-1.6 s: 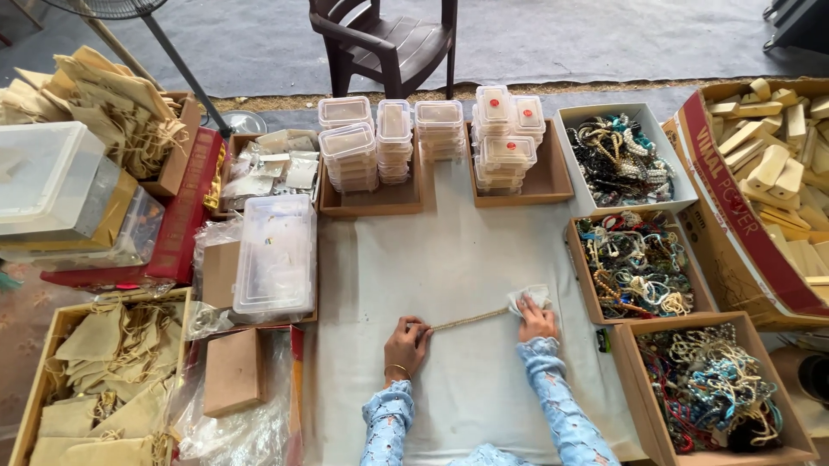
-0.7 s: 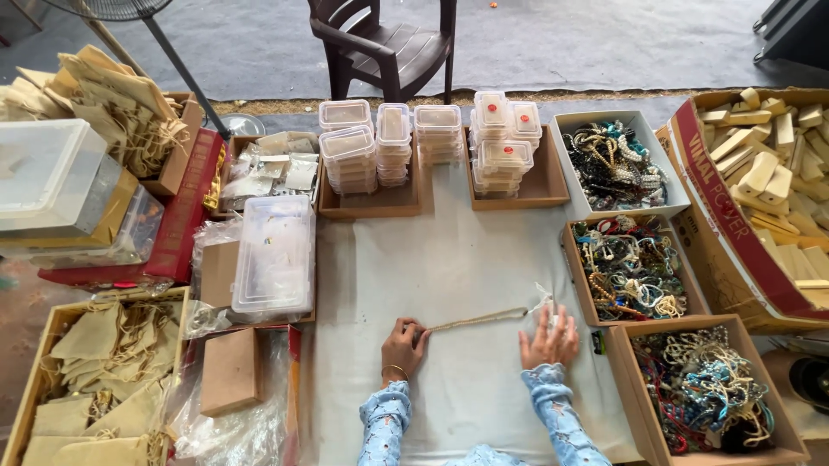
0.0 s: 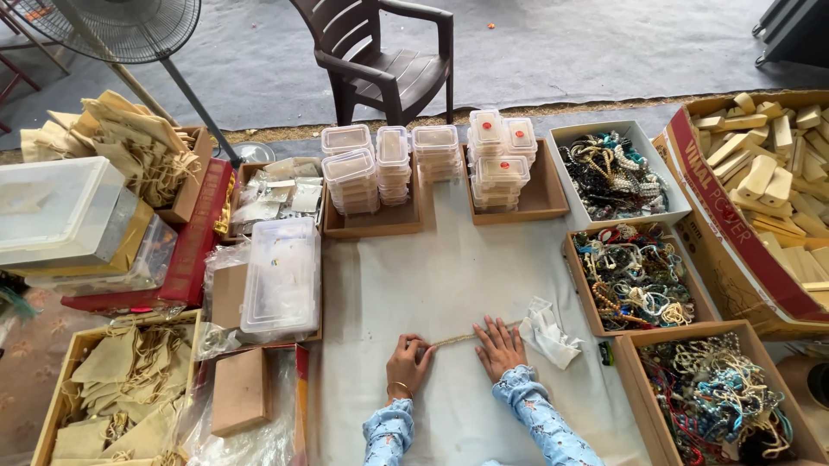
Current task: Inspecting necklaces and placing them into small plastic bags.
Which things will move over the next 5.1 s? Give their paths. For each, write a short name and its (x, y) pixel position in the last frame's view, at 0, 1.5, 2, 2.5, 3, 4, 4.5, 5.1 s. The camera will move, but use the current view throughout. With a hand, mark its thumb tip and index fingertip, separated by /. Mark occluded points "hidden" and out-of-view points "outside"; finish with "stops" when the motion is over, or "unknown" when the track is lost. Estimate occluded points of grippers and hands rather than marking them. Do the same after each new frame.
left hand: (434, 348)/(427, 348) (449, 341)/(452, 342) (448, 327)/(454, 336) (441, 325)/(444, 322) (451, 330)/(451, 326) (460, 335)/(466, 342) (449, 322)/(458, 328) (453, 330)/(452, 322)
right hand: (477, 348)/(475, 323) (456, 333)/(457, 324) (456, 336)/(455, 333) (456, 344)/(446, 332) (460, 340)/(455, 337) (473, 333)/(467, 329) (469, 333)/(466, 331) (464, 343)/(455, 333)

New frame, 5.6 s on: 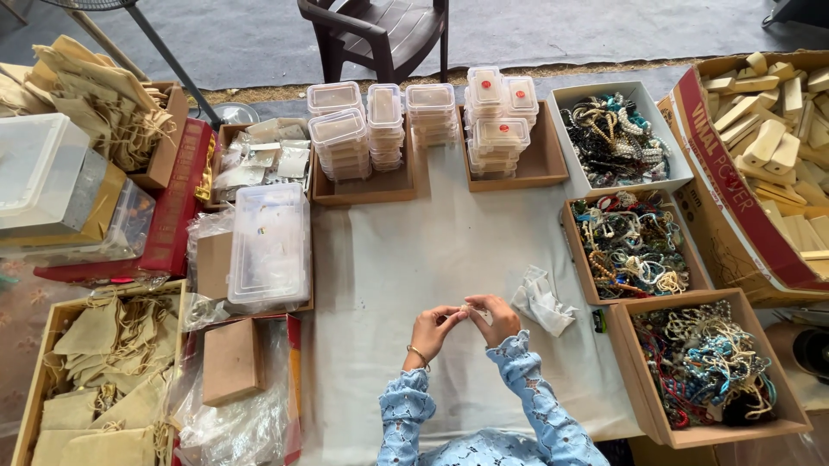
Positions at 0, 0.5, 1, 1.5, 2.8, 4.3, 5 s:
left hand: (463, 313)/(462, 310) (464, 314)/(468, 316) (456, 302)/(466, 305) (445, 297)/(449, 295) (451, 306)/(463, 311) (449, 302)/(455, 300) (446, 299)/(457, 301)
right hand: (467, 310)/(469, 298) (472, 309)/(466, 303) (469, 308)/(463, 302) (452, 327)/(454, 313) (463, 297)/(457, 292) (460, 306)/(453, 297) (467, 306)/(466, 297)

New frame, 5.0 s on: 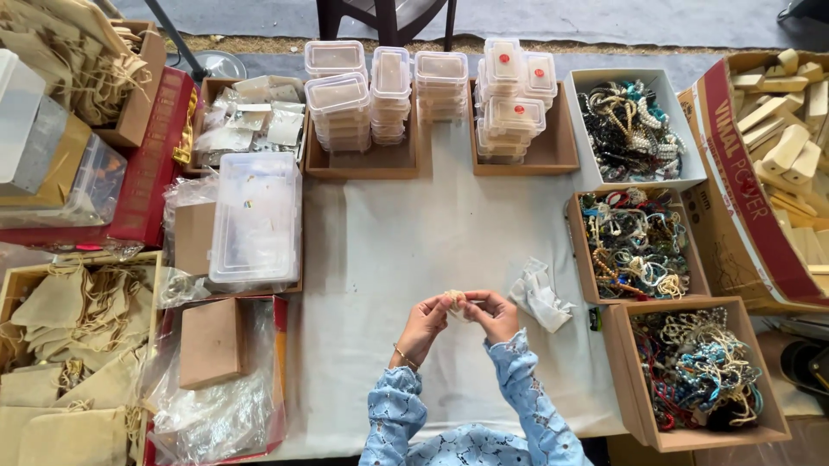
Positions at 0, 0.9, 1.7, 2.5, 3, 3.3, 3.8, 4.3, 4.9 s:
thin gold necklace: (455, 302) (440, 301) (455, 294) (460, 297) (470, 297) (468, 304) stops
left hand: (448, 297)/(459, 300) (425, 288)/(436, 295) (459, 302)/(461, 294) (456, 298)/(463, 296) (470, 304)/(471, 301) (476, 307)/(469, 302) (472, 305)/(473, 310) (468, 301)/(471, 318) (465, 299)/(473, 310)
right hand: (468, 304)/(467, 294) (459, 321)/(460, 316) (471, 305)/(467, 294) (473, 305)/(473, 294) (477, 305)/(477, 293) (470, 313)/(474, 288) (469, 316)/(468, 297) (468, 317)/(466, 301) (477, 307)/(469, 299)

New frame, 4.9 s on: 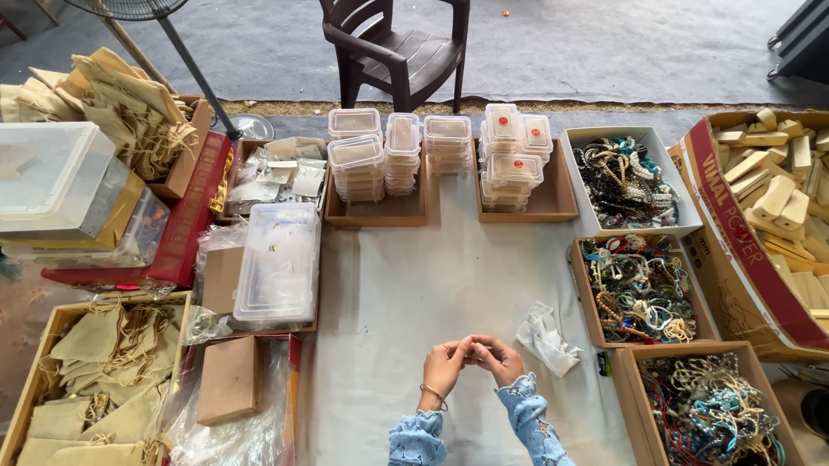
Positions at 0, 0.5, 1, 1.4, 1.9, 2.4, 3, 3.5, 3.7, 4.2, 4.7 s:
thin gold necklace: (470, 347) (467, 351) (468, 342) (466, 342) (472, 338) (471, 338) (461, 335) (454, 315) stops
left hand: (467, 336)/(476, 348) (459, 341)/(457, 334) (459, 340)/(461, 334) (458, 338)/(456, 334) (475, 354)/(469, 328) (471, 349)/(466, 328) (459, 340)/(451, 327) (451, 317)/(446, 307) (450, 316)/(446, 304) stops
right hand: (480, 345)/(472, 337) (472, 348)/(466, 336) (474, 344)/(474, 324) (478, 340)/(475, 330) (484, 339)/(482, 329) (482, 339)/(480, 331) (473, 337)/(472, 328) (462, 317)/(462, 310) (461, 316)/(461, 307) stops

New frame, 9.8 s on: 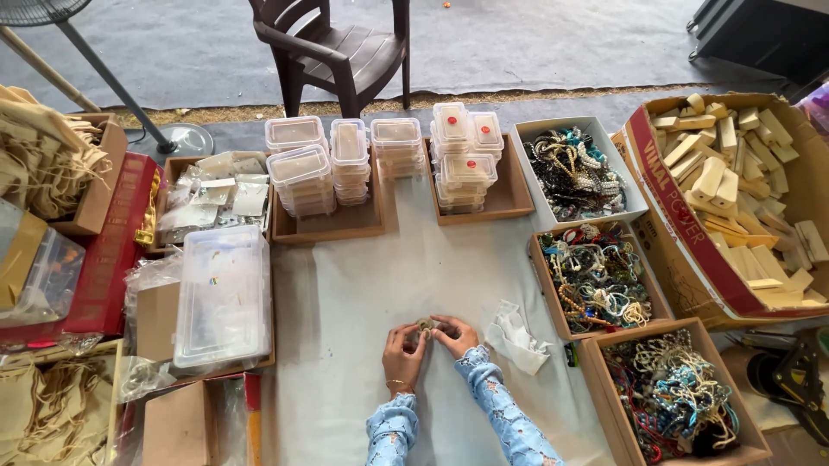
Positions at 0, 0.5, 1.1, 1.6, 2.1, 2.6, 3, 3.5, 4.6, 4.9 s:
thin gold necklace: (426, 326) (424, 331) (430, 326) (434, 318) (446, 322) (444, 323) (425, 325) stops
left hand: (424, 334)/(416, 327) (413, 334)/(406, 325) (410, 325)/(406, 319) (418, 327)/(413, 325) (431, 324)/(430, 322) (426, 323)/(423, 323) (430, 405)/(406, 368) outside/(336, 463) outside outside
right hand: (433, 331)/(432, 315) (441, 323)/(440, 308) (441, 333)/(444, 312) (438, 333)/(434, 316) (442, 326)/(443, 318) (450, 324)/(451, 312) (446, 370)/(446, 343) (451, 372)/(452, 350) (192, 446)/(175, 443) outside

